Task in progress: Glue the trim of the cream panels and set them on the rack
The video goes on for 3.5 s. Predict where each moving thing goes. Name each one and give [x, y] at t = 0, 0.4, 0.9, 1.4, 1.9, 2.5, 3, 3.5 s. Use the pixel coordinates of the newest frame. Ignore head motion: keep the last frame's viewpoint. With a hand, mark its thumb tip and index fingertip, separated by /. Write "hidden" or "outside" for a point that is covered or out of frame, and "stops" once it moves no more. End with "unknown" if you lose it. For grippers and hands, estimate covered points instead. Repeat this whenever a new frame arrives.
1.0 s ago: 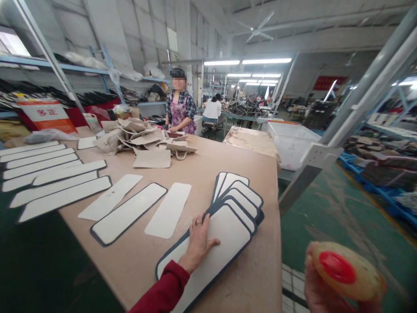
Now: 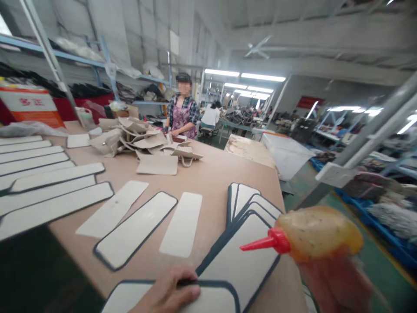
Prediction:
amber glue bottle with red nozzle: [313, 236] [295, 223] [271, 205] [280, 218] [268, 219] [274, 221] [282, 221] [285, 224]
cream panel with dark trim: [171, 300] [160, 235] [163, 226] [152, 254] [140, 267] [145, 263] [155, 248] [159, 244]
left hand: [197, 287]/[194, 287] [190, 209]/[187, 214] [194, 221]/[192, 225] [194, 233]/[197, 235] [188, 246]/[190, 246] [188, 236]/[192, 237] [187, 216]/[189, 218] [185, 204]/[181, 206]

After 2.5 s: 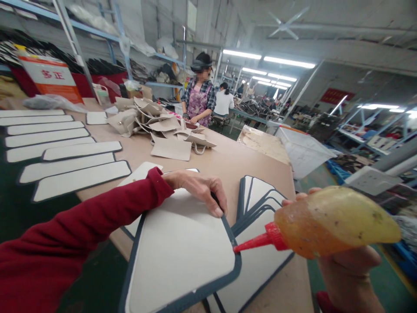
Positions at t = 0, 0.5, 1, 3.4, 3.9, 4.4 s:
amber glue bottle with red nozzle: [329, 223] [337, 224] [341, 228] hidden hidden [315, 217]
cream panel with dark trim: [180, 243] [186, 230] [188, 226] [181, 203] [191, 213] [185, 220]
left hand: [224, 224]/[225, 225] [217, 202]/[217, 205] [214, 190]/[208, 192] [205, 170]/[200, 175] [205, 172]/[198, 174] [202, 175]/[196, 178]
right hand: [361, 233]/[319, 194] [370, 237]/[347, 207] [377, 246]/[348, 211] unknown

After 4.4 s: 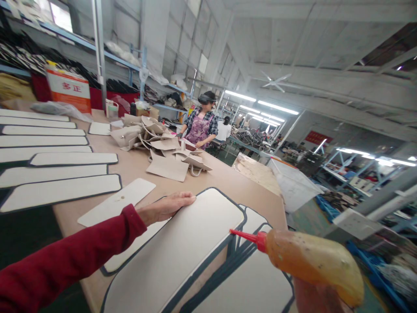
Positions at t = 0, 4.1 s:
amber glue bottle with red nozzle: [309, 261] [294, 275]
cream panel with dark trim: [176, 252] [186, 228]
left hand: [200, 202]/[193, 204] [183, 190]/[186, 192]
right hand: [313, 253]/[306, 235] [309, 284]/[300, 258]

